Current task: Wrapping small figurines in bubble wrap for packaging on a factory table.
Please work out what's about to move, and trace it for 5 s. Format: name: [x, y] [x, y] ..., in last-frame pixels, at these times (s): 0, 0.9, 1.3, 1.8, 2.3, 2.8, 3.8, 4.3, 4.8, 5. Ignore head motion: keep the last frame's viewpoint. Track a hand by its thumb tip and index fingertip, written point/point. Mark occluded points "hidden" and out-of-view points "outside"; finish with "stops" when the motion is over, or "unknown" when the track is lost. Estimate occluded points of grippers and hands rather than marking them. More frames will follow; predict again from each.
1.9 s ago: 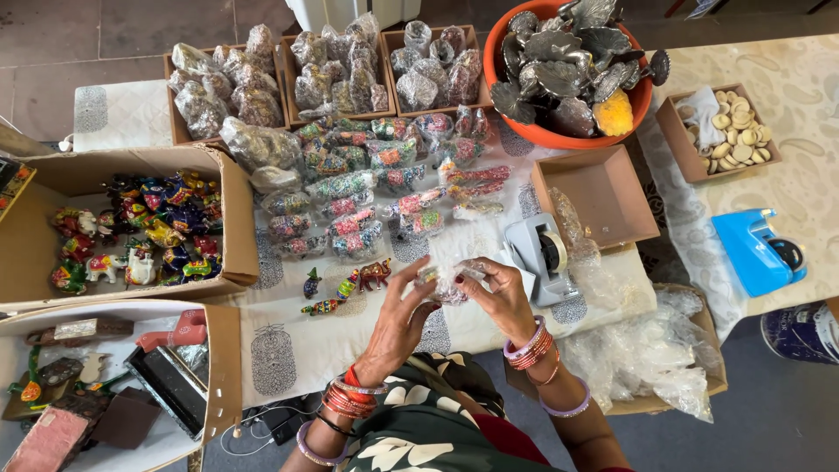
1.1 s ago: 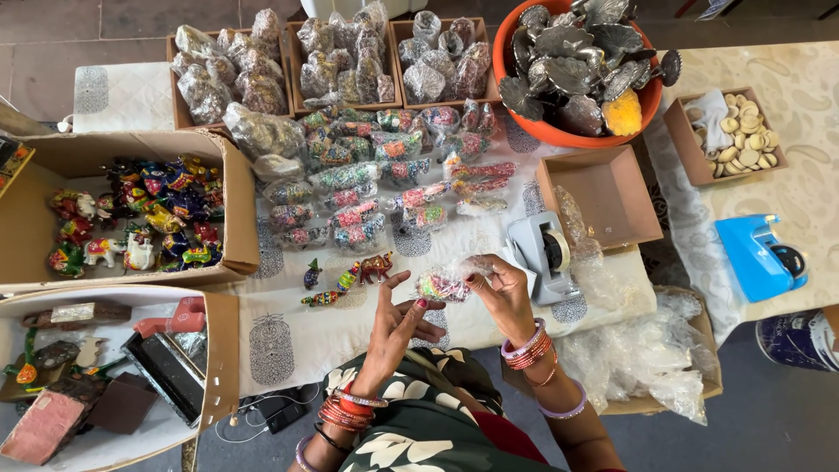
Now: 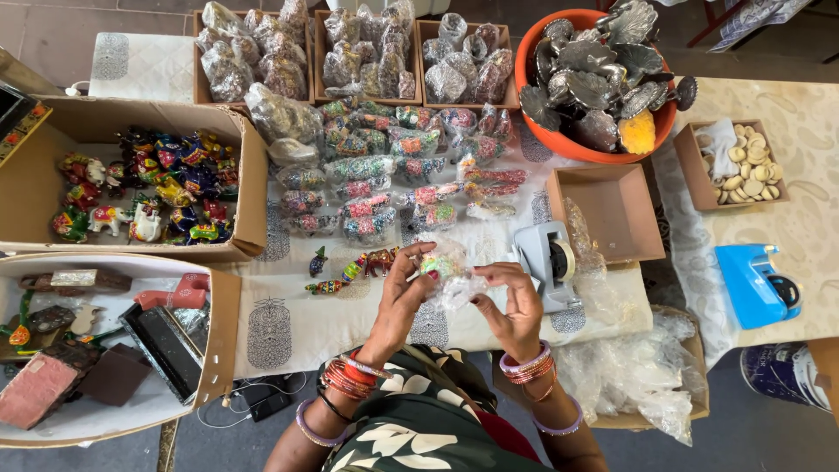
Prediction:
colorful figurine in bubble wrap: [448, 274] [447, 277] [450, 278] [446, 279] [448, 278] [437, 267] [441, 269] [423, 257] [429, 267] [434, 266]
left hand: [432, 279]/[434, 248] [428, 272]/[437, 256] [437, 286]/[436, 254] [441, 305]/[441, 262] [466, 331]/[449, 266] [438, 277]/[429, 259] [419, 257]/[434, 254] [422, 259]/[404, 248] [437, 272]/[422, 260] [439, 273]/[425, 262]
right hand: [472, 297]/[484, 280] [470, 285]/[478, 276] [487, 295]/[493, 286] [482, 311]/[487, 280] [468, 304]/[485, 273] [493, 280]/[504, 268] [456, 290]/[464, 283] [477, 298]/[476, 294] [479, 296]/[478, 292] [458, 294]/[461, 288]

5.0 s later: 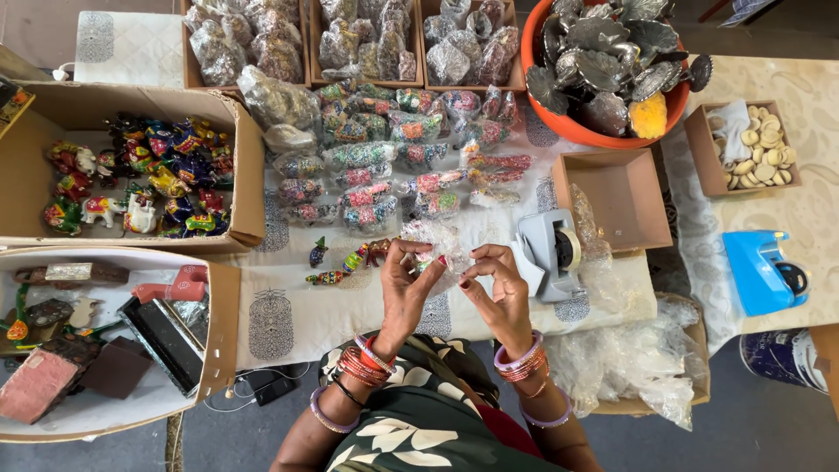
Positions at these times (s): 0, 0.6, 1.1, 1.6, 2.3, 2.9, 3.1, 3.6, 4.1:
left hand: [442, 262]/[428, 251] [439, 263]/[430, 254] [442, 267]/[430, 255] [437, 266]/[430, 260] [429, 260]/[428, 250] [434, 264]/[425, 240] [437, 266]/[429, 244] [428, 260]/[399, 222] [418, 247]/[398, 225]
right hand: [461, 284]/[464, 278] [452, 275]/[460, 268] [450, 276]/[460, 269] [449, 279]/[464, 242] [448, 276]/[483, 237] [444, 278]/[487, 241] [446, 278]/[484, 242] [436, 278]/[468, 242] [424, 294]/[445, 260]

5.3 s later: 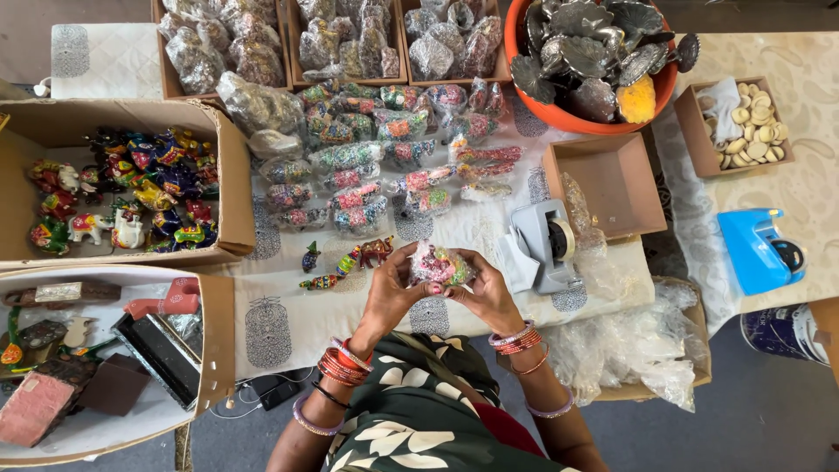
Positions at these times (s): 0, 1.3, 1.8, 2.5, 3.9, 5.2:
colorful figurine in bubble wrap: [439, 267] [440, 261] [443, 262] [436, 255] [449, 247] [444, 242]
left hand: [440, 287]/[421, 244] [432, 275]/[424, 255] [429, 272]/[420, 244] [414, 259]/[406, 246] [432, 275]/[437, 262] [444, 286]/[442, 267]
right hand: [446, 292]/[449, 253] [445, 285]/[449, 248] [447, 288]/[451, 248] [446, 284]/[454, 232] [471, 263]/[465, 251] [475, 254]/[461, 249]

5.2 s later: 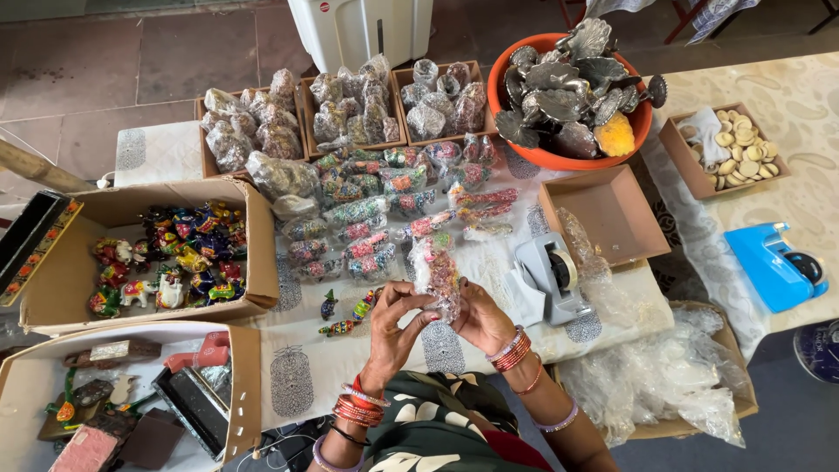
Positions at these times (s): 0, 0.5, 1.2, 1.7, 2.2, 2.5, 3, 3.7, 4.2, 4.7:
left hand: [437, 316]/[432, 298] [429, 306]/[430, 296] [435, 302]/[418, 269] [437, 300]/[434, 274] [444, 308]/[434, 292] [443, 305]/[433, 294] [443, 305]/[435, 290] [449, 301]/[435, 293] [444, 302]/[433, 294] [444, 311]/[441, 286]
right hand: [466, 286]/[454, 284] [462, 282]/[447, 278] [462, 286]/[452, 273] [465, 284]/[447, 273] [464, 277]/[451, 270] [460, 275]/[448, 271] [461, 273]/[446, 265] [459, 272]/[442, 269] [456, 271]/[441, 267] [463, 269]/[446, 266]

